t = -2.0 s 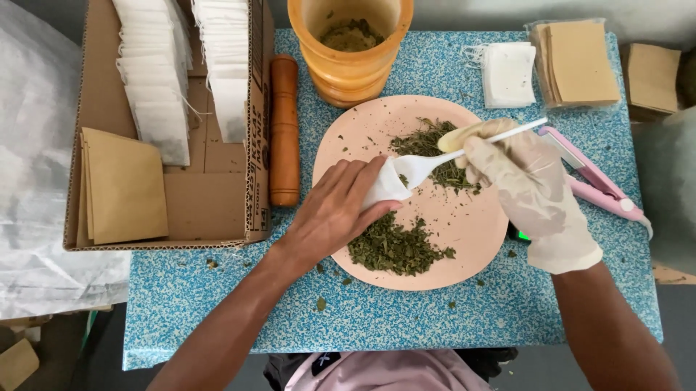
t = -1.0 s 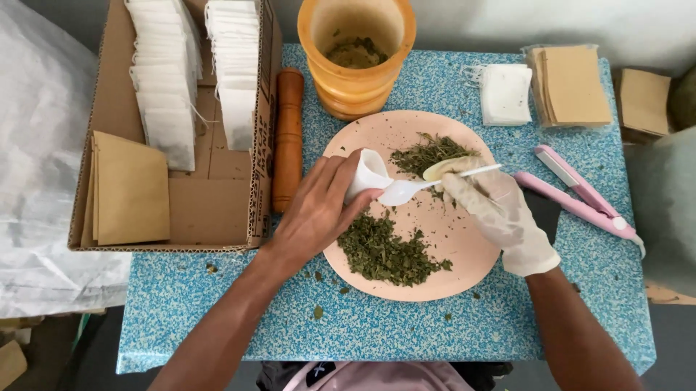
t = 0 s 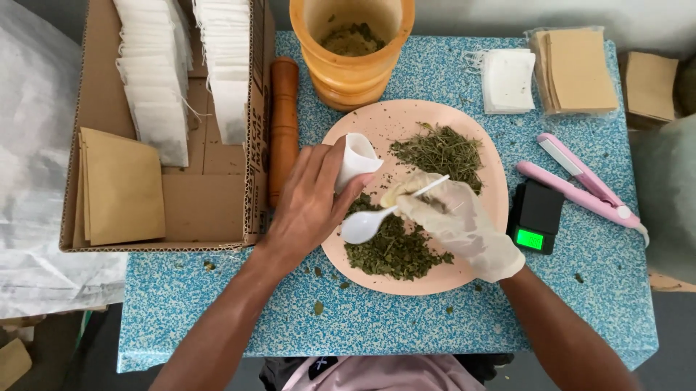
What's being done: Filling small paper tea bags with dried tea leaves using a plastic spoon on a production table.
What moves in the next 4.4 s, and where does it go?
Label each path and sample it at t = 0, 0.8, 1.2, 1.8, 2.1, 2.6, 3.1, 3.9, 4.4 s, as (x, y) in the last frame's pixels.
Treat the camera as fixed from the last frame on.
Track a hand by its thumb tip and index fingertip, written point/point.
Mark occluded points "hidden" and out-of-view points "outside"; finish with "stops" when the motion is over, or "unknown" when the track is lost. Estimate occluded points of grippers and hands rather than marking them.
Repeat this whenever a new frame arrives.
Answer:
white plastic spoon: (387, 211) (400, 164) (399, 190) (442, 177) (466, 164) (445, 166) (419, 191) (430, 172) (428, 199)
white paper tea bag: (357, 161) (355, 160) (358, 162) (362, 170) (374, 182) (381, 188) (371, 182) (363, 174) (363, 175)
left hand: (370, 178)/(350, 139) (368, 175)/(345, 139) (371, 179)/(349, 142) (373, 190)/(358, 151) (381, 203)/(374, 163) (390, 209)/(381, 162) (385, 207)/(366, 153) (379, 190)/(363, 148) (377, 192)/(362, 150)
right hand: (401, 198)/(396, 189) (418, 166)/(406, 156) (412, 182)/(405, 167) (467, 159)/(458, 156) (502, 143)/(489, 144) (469, 159)/(453, 153) (424, 198)/(410, 178) (452, 170)/(439, 167) (442, 186)/(432, 186)

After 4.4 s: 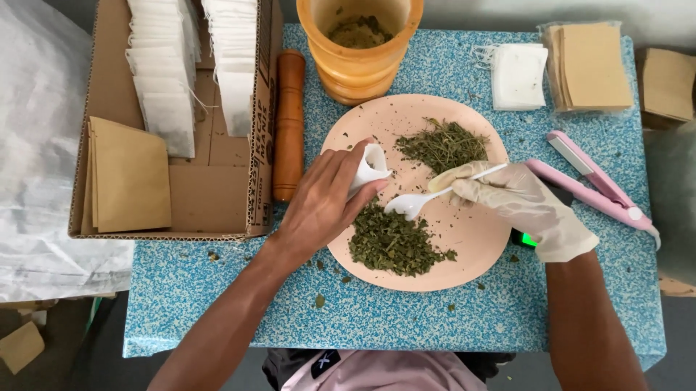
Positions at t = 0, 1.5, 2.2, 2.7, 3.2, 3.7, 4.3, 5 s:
white plastic spoon: (435, 194) (442, 167) (421, 196) (431, 173) (425, 195) (428, 190) (456, 179) (418, 187)
white paper tea bag: (370, 168) (380, 184) (374, 178) (371, 170) (373, 172) (372, 171) (375, 175) (379, 183)
left hand: (383, 185)/(370, 143) (394, 202)/(384, 160) (389, 195)/(379, 151) (384, 186)/(374, 146) (386, 186)/(375, 147) (383, 185)/(374, 147) (389, 193)/(376, 152) (389, 203)/(382, 157)
right hand: (450, 181)/(439, 181) (466, 164)/(447, 149) (437, 208)/(421, 186) (454, 167)/(438, 166) (443, 176)/(428, 179) (448, 176)/(430, 179) (487, 156)/(459, 166) (433, 194)/(415, 184)

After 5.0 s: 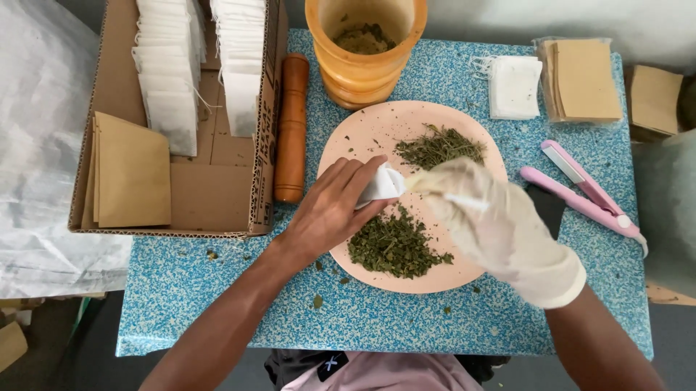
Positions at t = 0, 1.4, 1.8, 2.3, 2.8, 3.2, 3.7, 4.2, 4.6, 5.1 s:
white plastic spoon: (419, 188) (412, 188) (413, 201) (456, 174) (449, 160) (425, 190) (457, 175) (435, 205) (435, 203) (461, 177)
white paper tea bag: (380, 185) (371, 166) (362, 169) (366, 179) (370, 189) (371, 188) (363, 180) (367, 184) (367, 183) (372, 190)
left hand: (389, 204)/(383, 160) (370, 176)/(366, 162) (378, 182)/(365, 156) (387, 200)/(371, 165) (389, 207)/(379, 165) (390, 206)/(375, 165) (382, 195)/(370, 162) (386, 199)/(373, 165) (382, 198)/(373, 163) (383, 205)/(377, 172)
right hand: (433, 195)/(416, 185) (441, 185)/(431, 174) (434, 192)/(426, 181) (486, 169)/(472, 164) (481, 150)/(466, 153) (442, 200)/(421, 174) (482, 179)/(463, 168) (453, 198)/(430, 202) (459, 189)/(442, 194) (499, 170)/(476, 167)

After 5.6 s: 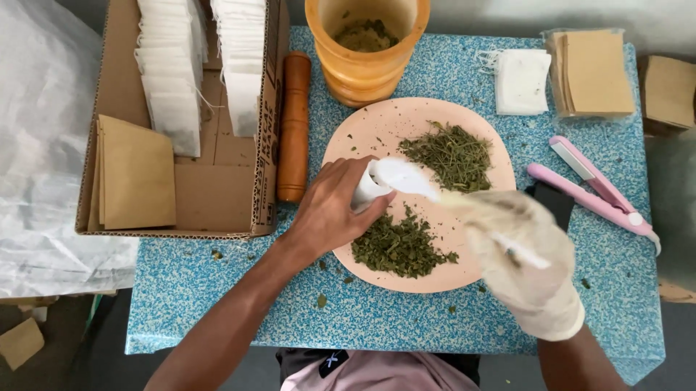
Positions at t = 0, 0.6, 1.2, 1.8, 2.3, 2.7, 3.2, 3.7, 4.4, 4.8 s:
white plastic spoon: (446, 204) (441, 231) stops
white paper tea bag: (370, 186) (368, 180) (384, 185) (405, 179) (404, 168) (405, 172) (405, 181) (407, 181) (414, 186) (401, 182)
left hand: (390, 198)/(376, 163) (384, 192)/(372, 162) (388, 194)/(386, 169) (389, 185)/(388, 178) (388, 185)/(385, 182) (386, 184)/(383, 186) (391, 192)/(385, 196) (390, 192)/(382, 197) (394, 198)/(392, 184) (386, 190)/(382, 189)
right hand: (473, 234)/(484, 213) (451, 280)/(463, 221) (416, 167)/(415, 172) (404, 175)/(407, 178) (394, 187)/(402, 186) (388, 196)/(399, 192) (385, 206)/(399, 196) (392, 217)/(399, 188) (391, 203)/(394, 188) (412, 196)/(417, 181)

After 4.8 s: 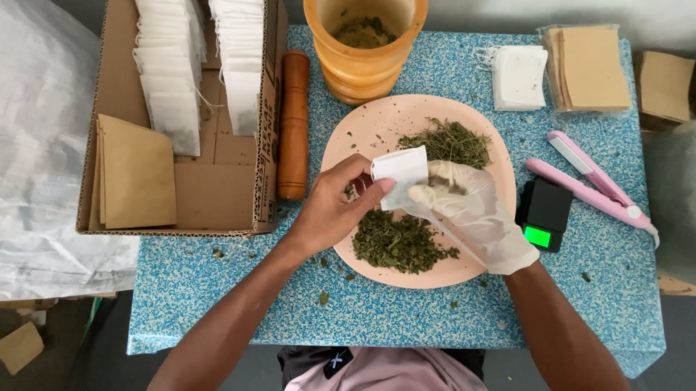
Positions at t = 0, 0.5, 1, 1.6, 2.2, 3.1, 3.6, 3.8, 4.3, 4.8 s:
white paper tea bag: (400, 178) (394, 193) (401, 201) (403, 200) (404, 181) (402, 180) (409, 177) (411, 187) (406, 179) (400, 206)
left hand: (386, 186)/(382, 185) (395, 193)/(388, 195) (386, 183)/(391, 192) (381, 175)/(387, 188) (392, 199)/(385, 158) (398, 202)/(391, 142) (391, 196)/(385, 146) (400, 202)/(393, 147) (390, 194)/(387, 154) (395, 189)/(390, 149)
right hand: (412, 193)/(416, 178) (401, 196)/(409, 185) (404, 190)/(409, 180) (396, 192)/(407, 181) (392, 190)/(410, 182) (397, 186)/(411, 175) (401, 182)/(413, 169) (409, 183)/(417, 172) (398, 189)/(410, 181) (390, 208)/(407, 199)

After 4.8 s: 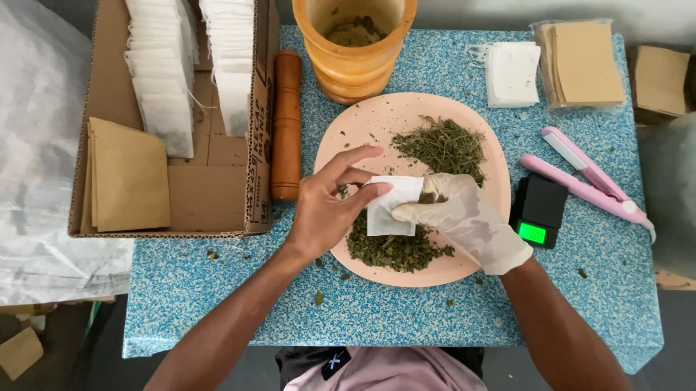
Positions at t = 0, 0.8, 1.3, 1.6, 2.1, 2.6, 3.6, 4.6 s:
white paper tea bag: (393, 204) (394, 207) (403, 199) (403, 195) (387, 170) (214, 90) (234, 107) (235, 111)
left hand: (386, 188)/(380, 148) (379, 180)/(374, 157) (381, 178)/(385, 173) (388, 180)/(390, 174) (380, 164)/(385, 156) (195, 79)/(201, 70) (217, 128)/(213, 84) (342, 150)/(344, 113)
right hand: (383, 207)/(400, 197) (386, 194)/(388, 193) (393, 187)/(406, 179) (399, 187)/(406, 181) (405, 172)/(404, 149) (224, 86)/(215, 66) (219, 76)/(234, 63) (395, 133)/(391, 108)

